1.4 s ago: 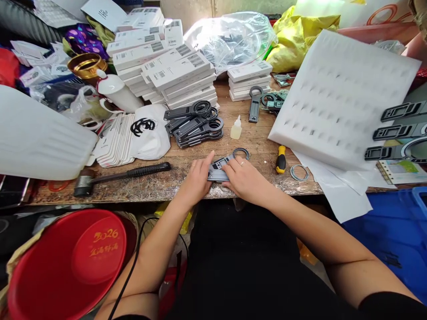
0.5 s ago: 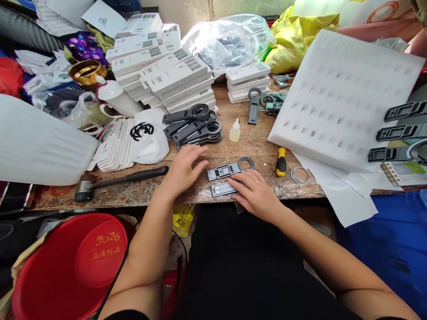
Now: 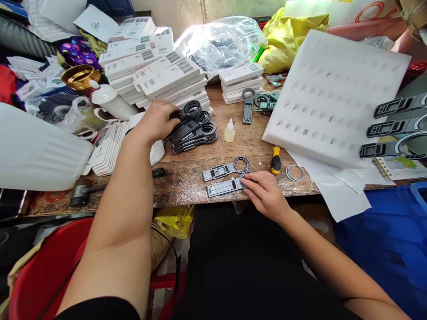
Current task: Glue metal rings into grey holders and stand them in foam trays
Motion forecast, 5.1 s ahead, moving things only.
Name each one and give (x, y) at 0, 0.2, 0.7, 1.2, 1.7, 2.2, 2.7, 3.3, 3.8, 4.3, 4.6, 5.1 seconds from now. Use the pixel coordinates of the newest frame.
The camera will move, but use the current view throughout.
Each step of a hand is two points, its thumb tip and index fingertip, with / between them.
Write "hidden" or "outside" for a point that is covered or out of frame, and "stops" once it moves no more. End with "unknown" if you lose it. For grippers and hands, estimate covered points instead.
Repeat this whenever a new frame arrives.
grey ring holder: (180, 113) (183, 109) (218, 155) stops
small glue bottle: (230, 132) (230, 132) (230, 132) (242, 136) (261, 143) (239, 137) (233, 139) (228, 132) (229, 136) (232, 127) (229, 128) (240, 130)
left hand: (184, 116)/(181, 112) (185, 122)/(185, 106) (216, 160)/(221, 153) (219, 159)/(224, 152) (222, 162)/(227, 157) stops
right hand: (247, 190)/(239, 181) (252, 188)/(243, 181) (249, 151)/(245, 145) unknown

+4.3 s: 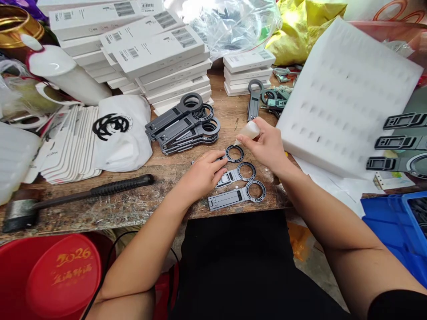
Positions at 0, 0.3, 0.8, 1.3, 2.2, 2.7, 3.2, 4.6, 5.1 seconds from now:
small glue bottle: (248, 132) (245, 133) (257, 136) (259, 138) (248, 132) (241, 141) (257, 145) (261, 167) (267, 154)
left hand: (225, 169)/(231, 162) (225, 169)/(230, 162) (225, 169)/(231, 162) (225, 168)/(231, 162) (225, 169)/(230, 161) (225, 168)/(230, 162) (226, 170)/(233, 162) (238, 182)/(238, 181) (237, 181)/(238, 181)
right hand: (230, 137)/(248, 137) (227, 138)/(246, 138) (241, 140)/(256, 141) (241, 142)/(257, 144) (228, 136)/(247, 136) (222, 146)/(241, 145) (242, 147)/(252, 146) (246, 172)/(254, 169) (251, 156)/(262, 156)

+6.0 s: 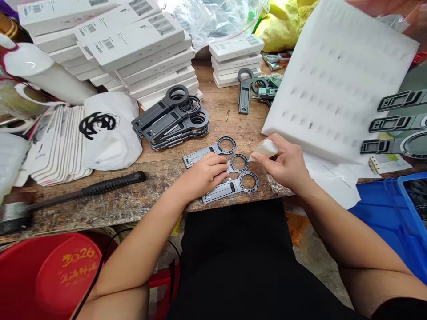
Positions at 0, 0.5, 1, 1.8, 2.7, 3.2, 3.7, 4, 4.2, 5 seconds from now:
small glue bottle: (265, 149) (249, 142) (243, 153) (276, 151) (264, 172) (264, 185) (266, 168) (273, 167) (279, 171) (275, 167)
left hand: (230, 174)/(230, 172) (229, 174)/(231, 172) (229, 173)/(231, 171) (232, 188)/(240, 180) (233, 196)/(242, 191) stops
right hand: (251, 155)/(264, 155) (234, 147)/(250, 148) (231, 159)/(244, 158) (267, 150)/(269, 149) (249, 177)/(256, 172) (250, 190)/(255, 185) (251, 171)/(259, 169) (258, 170)/(267, 168) (263, 174)/(272, 173) (260, 170)/(269, 169)

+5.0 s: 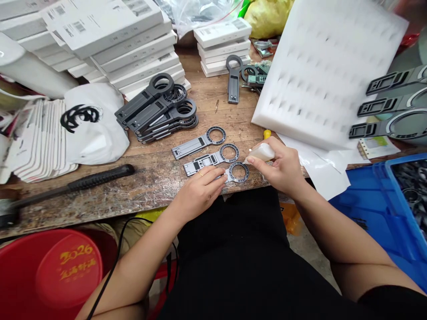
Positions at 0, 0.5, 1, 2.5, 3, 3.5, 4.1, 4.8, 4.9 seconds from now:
small glue bottle: (261, 153) (248, 155) (249, 167) (140, 144) (143, 147) stops
silver metal ring: hidden hidden hidden hidden hidden (284, 160) (250, 174) (240, 172) (239, 172)
left hand: (223, 186)/(232, 180) (222, 186)/(231, 180) (223, 186)/(232, 180) (149, 146)/(141, 154) (188, 165)/(178, 142) (250, 172)/(247, 167) (252, 185)/(258, 182) (226, 185)/(236, 174) (225, 185)/(237, 174)
right hand: (248, 158)/(257, 156) (235, 160)/(248, 160) (234, 173)/(243, 171) (301, 123)/(295, 124) (286, 100)/(296, 98) (291, 150)/(286, 144) (254, 170)/(251, 171) (243, 163)/(238, 162) (243, 163)/(238, 162)

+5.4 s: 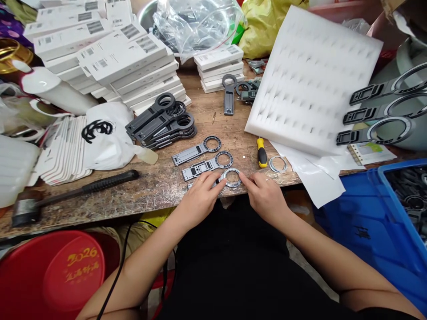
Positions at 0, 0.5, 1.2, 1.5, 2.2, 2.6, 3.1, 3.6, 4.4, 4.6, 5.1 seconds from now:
left hand: (216, 189)/(230, 181) (218, 189)/(232, 182) (219, 190)/(235, 177) (219, 191)/(231, 179) (224, 166)/(223, 172) (219, 169)/(226, 159) (212, 170)/(221, 164) stops
right hand: (249, 183)/(239, 174) (253, 189)/(238, 177) (304, 130)/(312, 121) (318, 125)/(321, 125) (233, 159)/(230, 157) (227, 142)/(225, 145) (225, 150)/(221, 152) (238, 163)/(228, 156) (255, 118)/(264, 129) (270, 114)/(267, 117) (271, 109)/(265, 107)

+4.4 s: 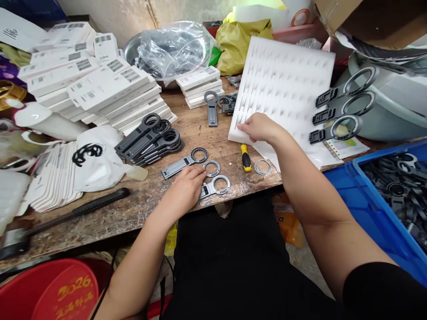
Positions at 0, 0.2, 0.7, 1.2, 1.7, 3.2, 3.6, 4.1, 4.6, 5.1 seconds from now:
silver metal ring: hidden hidden hidden (244, 129) (197, 158) stops
left hand: (201, 182)/(209, 175) (201, 182)/(209, 175) (202, 182)/(210, 176) (205, 174)/(209, 167) (195, 156)/(195, 154) (188, 167)/(198, 161) (193, 170)/(201, 166) (206, 183)/(209, 173) (199, 173)/(200, 162) (207, 198)/(213, 187)
right hand: (235, 128)/(244, 137) (247, 123)/(246, 126) (248, 119)/(243, 118) (247, 119)/(248, 119) (198, 153)/(195, 152) (211, 155)/(199, 149) (229, 159)/(213, 154) (222, 167)/(212, 161) (212, 155)/(201, 150) (229, 183)/(224, 177)

